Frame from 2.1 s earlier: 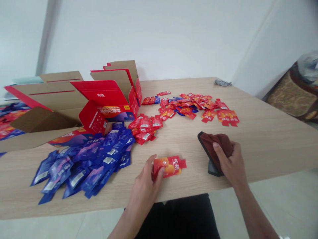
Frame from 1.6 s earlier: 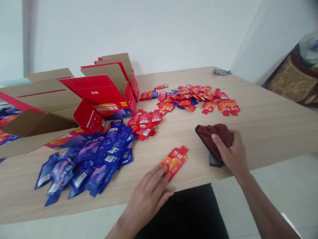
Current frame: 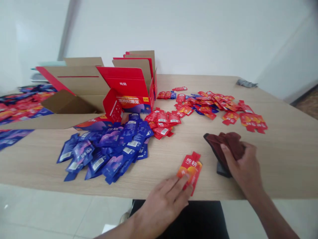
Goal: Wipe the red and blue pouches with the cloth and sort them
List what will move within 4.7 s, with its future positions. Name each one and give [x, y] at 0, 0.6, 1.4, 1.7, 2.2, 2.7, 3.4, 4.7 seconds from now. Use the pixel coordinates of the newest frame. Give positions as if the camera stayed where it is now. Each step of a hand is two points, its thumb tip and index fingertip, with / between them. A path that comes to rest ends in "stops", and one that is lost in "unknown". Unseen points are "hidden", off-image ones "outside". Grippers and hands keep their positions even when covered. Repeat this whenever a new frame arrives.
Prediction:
brown and gray cloth: [225, 150] [225, 152] [224, 154] [224, 154] [225, 154] [226, 154] [223, 163] [248, 164]
red pouch: [190, 173] [173, 174] [160, 117] stops
left hand: [186, 203]/[192, 188] [155, 189]/[167, 178] [162, 123]/[162, 121] [163, 126]/[161, 121] [161, 123]/[159, 120] [171, 122]/[163, 120] [213, 121]/[214, 116] [194, 150]/[195, 145]

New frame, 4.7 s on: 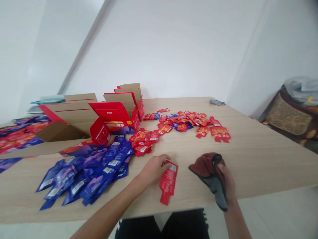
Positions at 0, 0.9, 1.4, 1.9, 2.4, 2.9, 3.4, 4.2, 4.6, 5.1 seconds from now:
brown and gray cloth: [210, 172] [166, 183] [173, 160] [175, 154] [171, 165] [196, 170] [200, 174] [203, 173] [186, 170] [163, 161]
red pouch: [168, 181] [167, 179] [164, 181] [165, 180] [164, 182] [167, 181] [164, 190] [165, 182] stops
left hand: [169, 164]/[171, 160] [159, 217]/[167, 208] [157, 215]/[165, 208] [156, 214]/[164, 208] [155, 213]/[164, 207] [160, 218]/[171, 206] [157, 210]/[163, 206] [167, 176]/[168, 168] [168, 223]/[171, 203] [163, 215]/[169, 207]
right hand: [217, 163]/[209, 158] [170, 184]/[173, 176] [173, 165]/[176, 158] [175, 156]/[178, 151] [172, 167]/[174, 160] [193, 167]/[205, 164] [198, 170]/[210, 169] [200, 170]/[213, 170] [183, 172]/[192, 164] [165, 164]/[166, 157]

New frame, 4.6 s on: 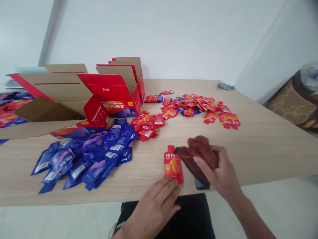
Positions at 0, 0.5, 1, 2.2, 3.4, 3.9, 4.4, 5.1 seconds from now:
brown and gray cloth: [198, 157] [170, 147] [171, 162] [215, 152] hidden hidden [211, 161] [211, 163]
red pouch: [173, 166] [173, 167] [173, 175] [172, 166] [109, 138] [141, 117] [146, 122] [151, 120]
left hand: [180, 208]/[182, 189] [173, 200]/[179, 193] [172, 199]/[178, 193] [179, 201]/[180, 186] [102, 149]/[115, 141] [136, 122]/[144, 120] [149, 133]/[152, 126] [154, 128]/[155, 126]
right hand: [196, 159]/[205, 151] [172, 149]/[174, 142] [171, 166]/[173, 158] [213, 149]/[223, 147] unknown

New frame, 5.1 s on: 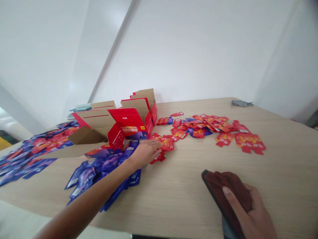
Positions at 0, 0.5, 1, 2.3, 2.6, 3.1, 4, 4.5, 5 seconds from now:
brown and gray cloth: [227, 196] [221, 202] hidden [240, 206] [239, 206] [193, 193] [189, 188] [178, 207] [210, 165]
red pouch: [159, 142] [165, 144] stops
red pouch: hidden hidden hidden [187, 191] [188, 197] [183, 204] [184, 206] [188, 187] [184, 197]
left hand: [161, 150]/[162, 148] [203, 143]/[199, 139] [202, 136]/[200, 131] [185, 209]/[185, 191] [188, 226]/[185, 199] [179, 238]/[189, 231] [179, 237]/[187, 229] [177, 232]/[184, 232] [178, 236]/[186, 228]
right hand: [225, 188]/[233, 186] [225, 199]/[226, 197] unknown

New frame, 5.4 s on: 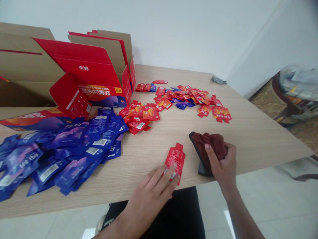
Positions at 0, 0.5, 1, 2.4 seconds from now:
brown and gray cloth: [208, 149] [211, 149] [212, 149] [167, 150]
red pouch: [175, 163] [170, 175] [171, 157] [171, 166]
left hand: [170, 192]/[178, 179] [164, 180]/[169, 168] [163, 148]/[162, 138] [172, 196]/[178, 184]
right hand: [207, 147]/[219, 146] [210, 145]/[221, 146] [211, 146]/[221, 146] [169, 152]/[170, 146]

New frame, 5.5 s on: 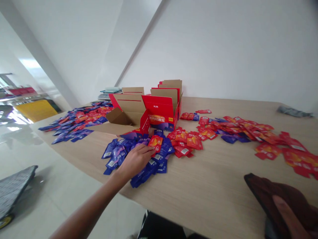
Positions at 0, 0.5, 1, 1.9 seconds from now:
red pouch: [155, 144] [156, 144] [171, 128] [185, 135]
left hand: [153, 155]/[157, 155] [152, 155]/[154, 154] [168, 119]/[167, 120] [189, 145]/[186, 144]

